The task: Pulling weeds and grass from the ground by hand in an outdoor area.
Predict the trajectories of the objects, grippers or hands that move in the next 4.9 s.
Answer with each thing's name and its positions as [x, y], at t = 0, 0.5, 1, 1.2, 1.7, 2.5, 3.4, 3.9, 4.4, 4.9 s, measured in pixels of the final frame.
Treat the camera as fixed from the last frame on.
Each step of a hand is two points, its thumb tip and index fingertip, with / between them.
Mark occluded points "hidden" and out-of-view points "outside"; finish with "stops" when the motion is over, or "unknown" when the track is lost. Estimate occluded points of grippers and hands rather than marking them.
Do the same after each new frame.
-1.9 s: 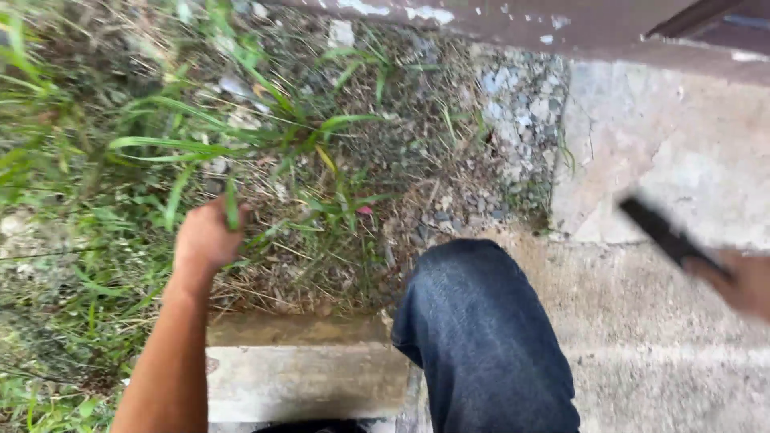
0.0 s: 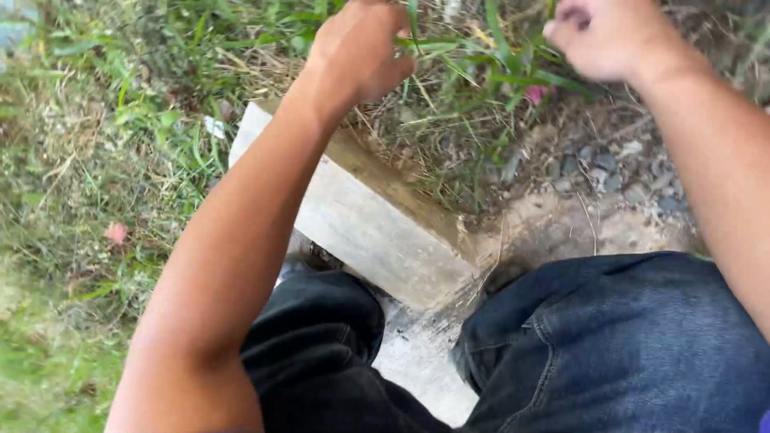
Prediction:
small green weed tuft: hidden hidden hidden hidden [423, 62] outside outside hidden hidden hidden
right hand: [555, 16]/[573, 29] outside [570, 0]/outside [475, 78]/[487, 87] [485, 130]/[502, 112] [433, 107]/[447, 97] [439, 114]/[442, 77] [445, 120]/[447, 82] [453, 116]/[462, 93] [467, 127]/[482, 101]

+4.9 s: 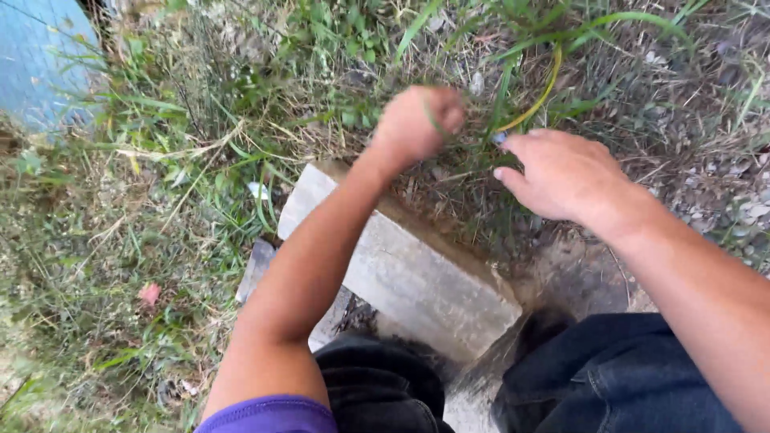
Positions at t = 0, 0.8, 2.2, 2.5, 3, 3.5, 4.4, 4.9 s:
broad-bladed green grass clump: [487, 26] [487, 26] [487, 26] [487, 26] [503, 72] [542, 53] [417, 77] [242, 1]
left hand: [457, 120]/[449, 126] [365, 113]/[360, 113] [196, 60]/[127, 36] [266, 45]/outside [452, 108]/[462, 63] [450, 127]/[509, 76] [386, 74]/[397, 31] [256, 28]/[231, 7]
right hand: [504, 177]/[510, 156] [515, 174]/[519, 152] [581, 8]/[563, 2] [519, 61]/[527, 17] [517, 66]/[524, 60] [476, 130]/[489, 155] [459, 105]/[453, 72] [574, 55]/[582, 24]

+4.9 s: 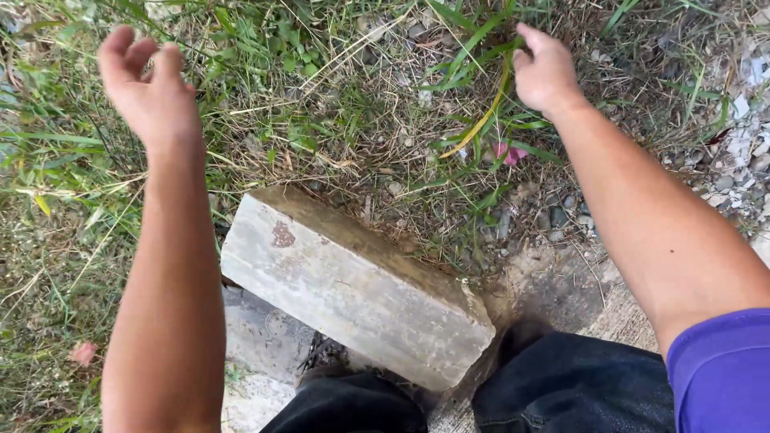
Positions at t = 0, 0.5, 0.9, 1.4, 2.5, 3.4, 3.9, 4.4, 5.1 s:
broad-bladed green grass clump: [138, 18] [153, 18] [165, 22] hidden hidden hidden hidden hidden hidden
green and yellow grass tuft: [487, 36] [490, 29] [510, 16] [346, 84] [247, 36] hidden hidden hidden hidden
long green grass clump: hidden hidden hidden [507, 63] [486, 58] hidden hidden hidden hidden
leafy grass tuft: hidden hidden hidden hidden hidden [481, 141] [471, 114] [480, 66] hidden
left hand: [163, 47]/[127, 25] [202, 58]/[178, 34] [221, 64]/[207, 42] [351, 115]/[347, 112] [244, 55]/[248, 48] unknown
right hand: [517, 55]/[522, 22] [493, 45]/[492, 46] [528, 19]/[515, 47] [373, 129]/[351, 118] [499, 61]/[505, 84] [494, 90]/[476, 100] [470, 126]/[478, 130] [484, 65]/[488, 96] [502, 95]/[483, 99]

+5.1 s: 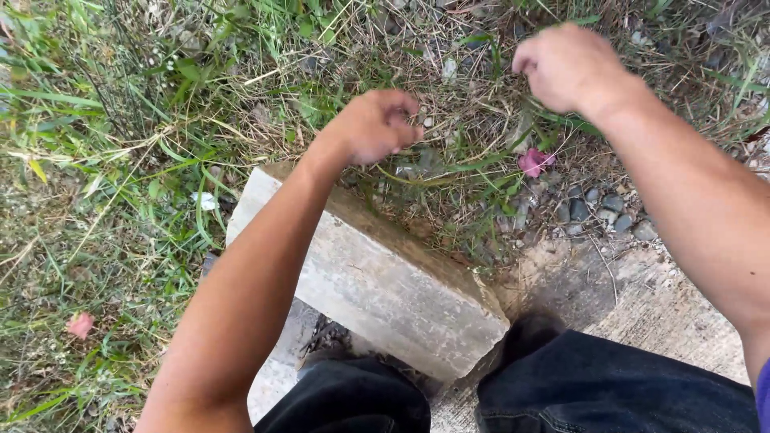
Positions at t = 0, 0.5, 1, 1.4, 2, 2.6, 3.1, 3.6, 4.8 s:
grass tuft with dry stems: hidden [506, 78] [421, 49] [366, 68] hidden hidden hidden hidden hidden
left hand: [418, 133]/[422, 113] [407, 160]/[401, 138] [396, 139]/[400, 114] [401, 88]/[397, 112] [360, 116]/[359, 65] [133, 51]/outside [455, 137]/[439, 121] unknown
right hand: [536, 72]/[513, 75] [522, 91]/[532, 99] [442, 20]/[456, 64] [382, 69]/[399, 75] [404, 154]/[388, 86] [461, 206]/[430, 147] [464, 109]/[486, 126] [480, 150]/[478, 122] [540, 43]/outside

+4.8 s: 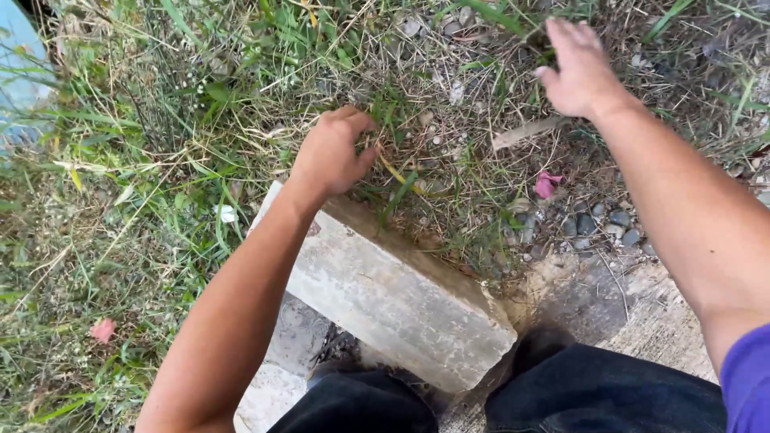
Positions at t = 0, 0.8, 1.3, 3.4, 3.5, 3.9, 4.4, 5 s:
long grass blades with dry stalks: [529, 30] [537, 41] [354, 138] hidden hidden hidden hidden hidden
flat pale wood strip: [526, 132] [461, 195] [424, 231] [422, 224] [422, 224] hidden hidden hidden
wispy dry weed bunch: hidden hidden hidden hidden hidden [448, 105] [95, 92] [111, 71]
left hand: [378, 150]/[379, 127] [387, 159]/[390, 143] [380, 138]/[399, 117] [80, 8]/outside [98, 16]/outside [448, 138]/[407, 50] [52, 37]/[54, 60] [407, 153]/[413, 123]
right hand: [537, 71]/[550, 22] [536, 31]/[530, 82] [349, 122]/[354, 136] [476, 88]/outside [476, 88]/outside [434, 95]/[426, 82] [496, 59]/[504, 15] [510, 161]/[493, 135]

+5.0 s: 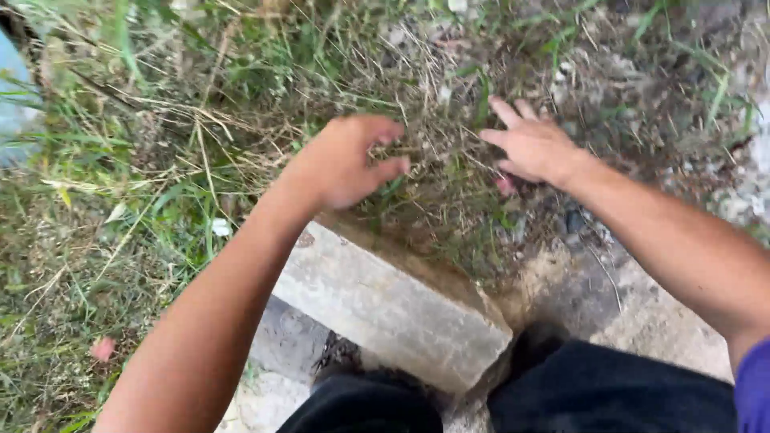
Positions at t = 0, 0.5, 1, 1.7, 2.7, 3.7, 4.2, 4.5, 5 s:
left hand: [401, 161]/[406, 131] [539, 108]/[535, 103] [412, 98]/[411, 92] [382, 176]/[410, 130] [73, 154]/[54, 69] [413, 143]/[413, 158] [120, 36]/[84, 50] [163, 25]/[89, 10] [372, 129]/[380, 143]
right hand: [502, 161]/[484, 136] [583, 83]/[577, 93] [470, 115]/[490, 101] [487, 121]/[481, 105] [727, 43]/[701, 40] [498, 135]/[494, 134] [482, 181]/[459, 147] [472, 174]/[466, 166] [472, 180]/[458, 160]

